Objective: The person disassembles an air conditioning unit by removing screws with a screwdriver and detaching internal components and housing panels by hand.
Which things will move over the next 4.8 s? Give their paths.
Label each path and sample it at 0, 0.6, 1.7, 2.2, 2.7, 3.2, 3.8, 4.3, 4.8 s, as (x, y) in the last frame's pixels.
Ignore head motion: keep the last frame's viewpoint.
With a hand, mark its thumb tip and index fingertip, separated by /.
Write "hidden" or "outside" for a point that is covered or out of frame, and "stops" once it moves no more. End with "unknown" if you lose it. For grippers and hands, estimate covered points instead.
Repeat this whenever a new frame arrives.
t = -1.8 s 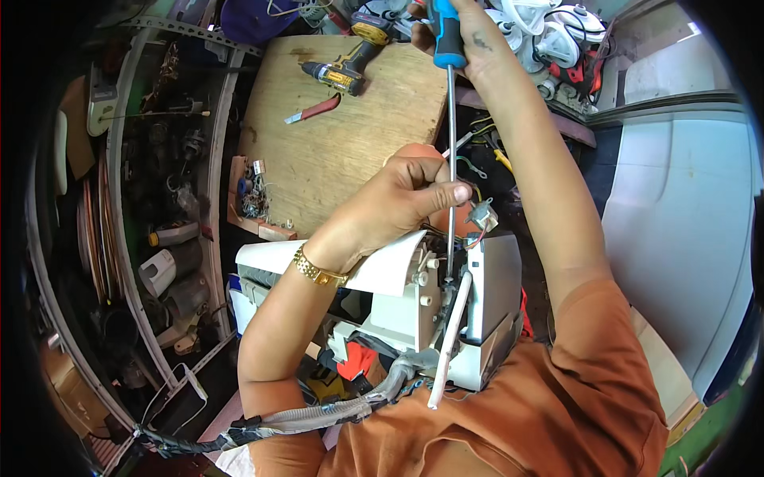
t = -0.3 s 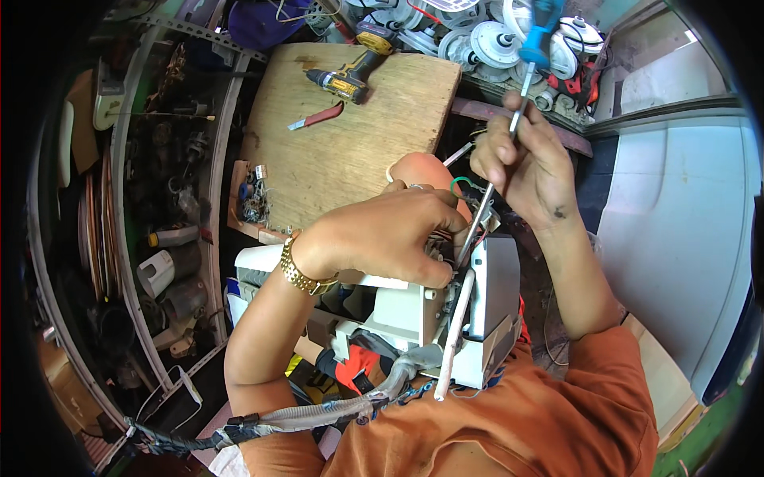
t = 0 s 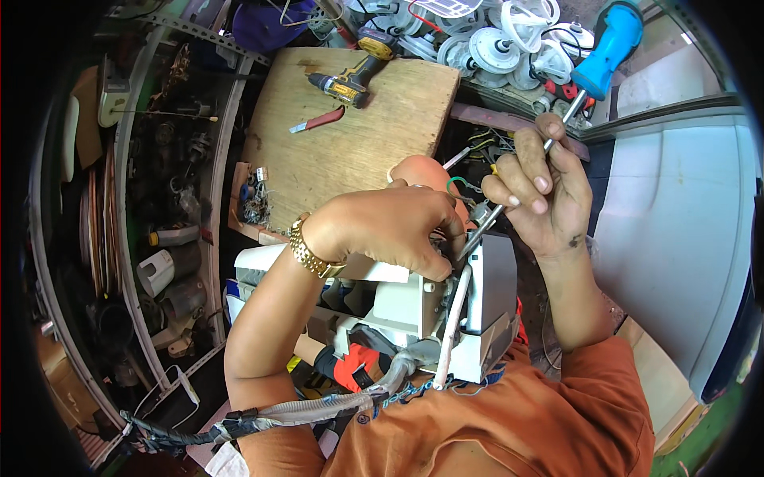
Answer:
long blue-handled screwdriver: (561, 125) (629, 145) (519, 168) (522, 160) (524, 146) (548, 119) (549, 122) (531, 108) (377, 151)
air conditioner indoor unit: (400, 308) (400, 308) (389, 305) (340, 301) (344, 289) (378, 245) (357, 264) (343, 273) (333, 286)
long white louver flap: (346, 267) (346, 267) (331, 248) (291, 258) (298, 247) (345, 188) (317, 215) (313, 216) (294, 237)
left hand: (441, 279)/(445, 261) (441, 242)/(444, 232) (353, 239)/(358, 212) (338, 239)/(343, 222) (375, 215)/(361, 212) (317, 225)/(326, 204) (268, 243)/(265, 240) (275, 239)/(278, 237) (270, 248)/(267, 238)
right hand: (562, 138)/(557, 128) (630, 158)/(633, 144) (476, 258)/(506, 218) (489, 237)/(506, 204) (511, 204)/(513, 192) (541, 173)/(541, 166) (536, 174)/(536, 167) (521, 153)/(517, 143) (409, 204)/(409, 168)

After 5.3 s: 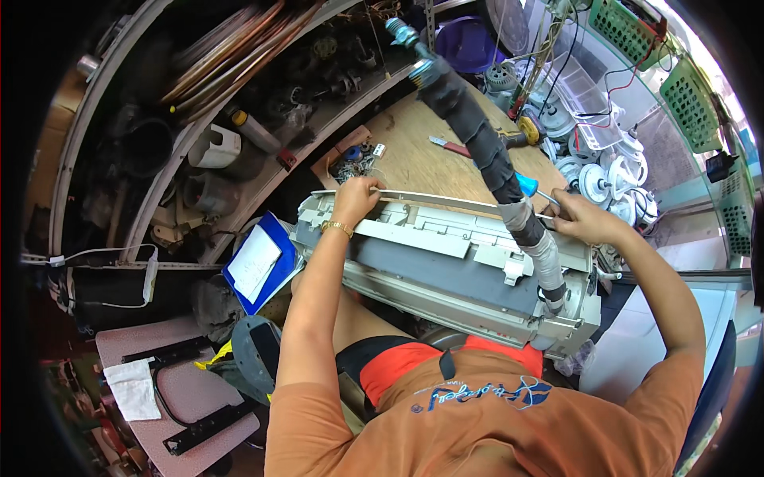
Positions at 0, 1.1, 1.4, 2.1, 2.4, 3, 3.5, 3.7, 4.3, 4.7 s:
long blue-handled screwdriver: (540, 193) (550, 185) (555, 187) (715, 249) (703, 382) hidden hidden hidden hidden hidden
air conditioner indoor unit: (448, 265) (430, 266) (425, 262) (452, 260) (446, 248) (442, 240) (446, 252) (453, 249) (456, 258) (492, 273)
long white louver flap: (444, 199) (433, 194) (431, 199) (613, 97) (717, 140) hidden hidden hidden hidden hidden
left hand: (378, 195)/(381, 189) (313, 208)/(311, 208) (309, 200)/(307, 202) (331, 174)/(322, 179) (317, 171)/(313, 180) (308, 170)/(309, 168) (317, 172)/(314, 171) (313, 170)/(309, 168) (314, 177)/(308, 178) (407, 197)/(411, 190)
right hand: (553, 226)/(561, 213) (570, 207)/(571, 197) (566, 217)/(563, 201) (694, 253)/(697, 254) (682, 355)/(679, 381) unknown

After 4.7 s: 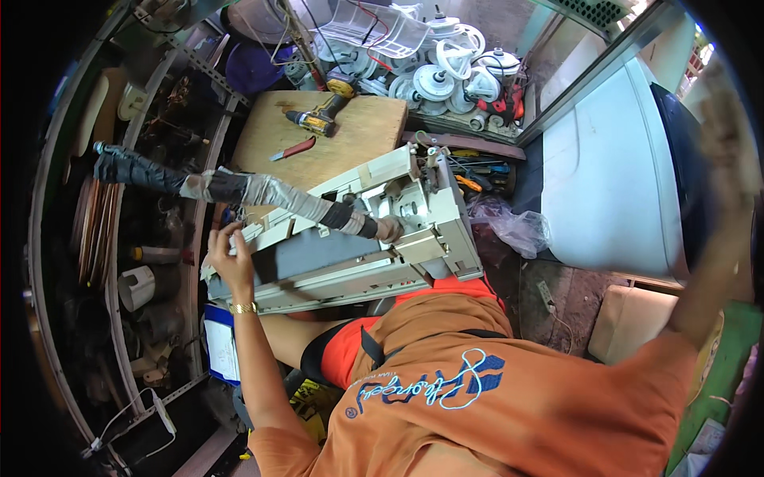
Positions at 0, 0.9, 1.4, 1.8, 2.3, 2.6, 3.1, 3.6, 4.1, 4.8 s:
long blue-handled screwdriver: hidden (457, 203) (432, 159) (443, 170) (446, 177) (456, 164) (494, 161) (534, 222) (520, 237) (479, 207)
air conditioner indoor unit: (352, 236) (364, 222) (376, 225) (370, 233) (344, 266) (342, 257) (342, 247) (338, 199) (357, 212) (365, 219)
left hand: (237, 234)/(238, 227) (356, 254)/(343, 232) (329, 249)/(328, 234) (317, 270)/(306, 262) (225, 288)/(232, 307) (224, 275)/(238, 285) (205, 259)/(215, 255) (217, 152)/(225, 147) (238, 183)/(248, 185) (355, 403)/(353, 395)

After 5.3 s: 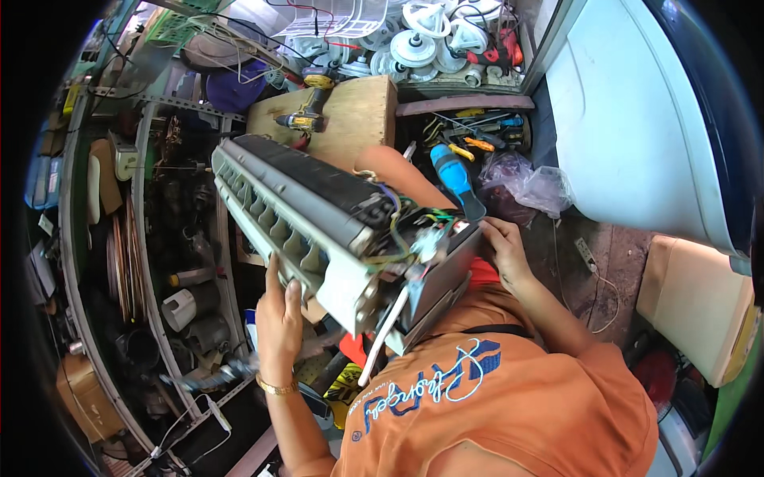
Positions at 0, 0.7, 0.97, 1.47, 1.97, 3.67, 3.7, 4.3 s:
long blue-handled screwdriver: (472, 205) (424, 224) (428, 219) (423, 230) (392, 197) (291, 101) (293, 99) (263, 110)
air conditioner indoor unit: (340, 233) (321, 266) (323, 264) (329, 263) (314, 243) (296, 234) stops
left hand: (298, 280)/(279, 267) (275, 330)/(305, 312) (269, 322)/(289, 325) (265, 297)/(288, 296) (264, 282)/(281, 282) (285, 248)/(294, 229) (285, 248)/(294, 229) (287, 255)/(298, 231)
right hand: (482, 223)/(468, 229) (414, 257)/(405, 239) (425, 239)/(415, 232) (436, 238)/(424, 257) (409, 205)/(402, 221) outside outside outside/(193, 21)

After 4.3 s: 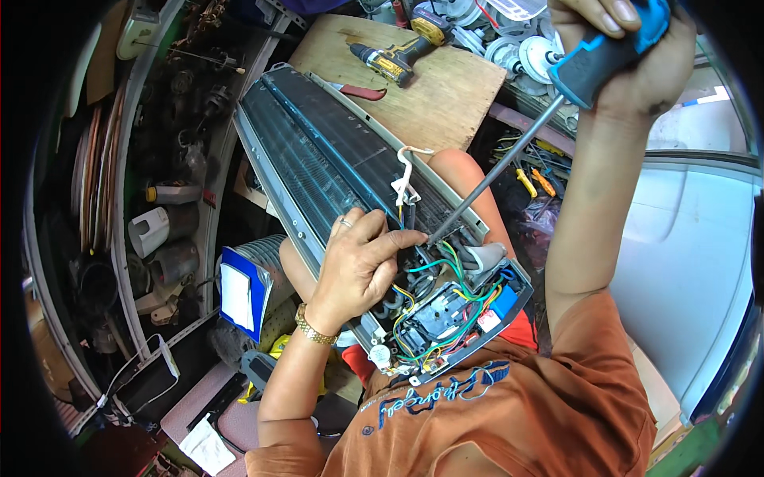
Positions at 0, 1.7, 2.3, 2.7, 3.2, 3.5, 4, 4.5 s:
long blue-handled screwdriver: (549, 113) hidden (580, 161) (543, 98) (560, 123) (555, 117) (536, 99) (535, 97)
left hand: (388, 262)/(416, 240) (389, 257)/(411, 224) (390, 260)/(410, 229) (359, 200)/(377, 173) (380, 155)/(428, 151) (427, 208)/(436, 194) (427, 242)/(430, 229) (432, 244)/(428, 230)

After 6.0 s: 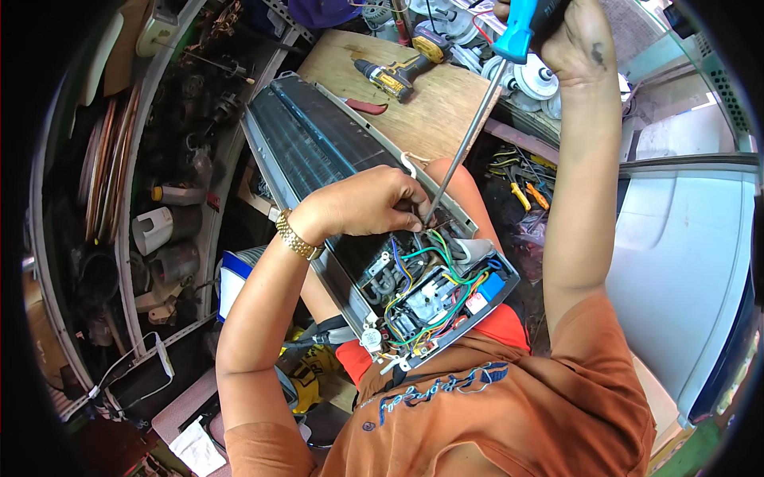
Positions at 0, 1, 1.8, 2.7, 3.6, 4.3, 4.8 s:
long blue-handled screwdriver: (498, 78) (481, 224) (505, 178) (476, 201) (490, 230) (482, 223) (511, 223)
left hand: (416, 234)/(420, 222) (451, 225)/(448, 214) (385, 186)/(396, 170) (300, 104)/(312, 101) (222, 179)/(234, 170) (421, 256)/(419, 246) (416, 250)/(405, 248)
right hand: outside (449, 241)/(449, 233) (490, 183)/(479, 177) (412, 217)/(434, 204) (456, 227)/(468, 223) (459, 241)/(439, 218) (482, 233)/(477, 224)

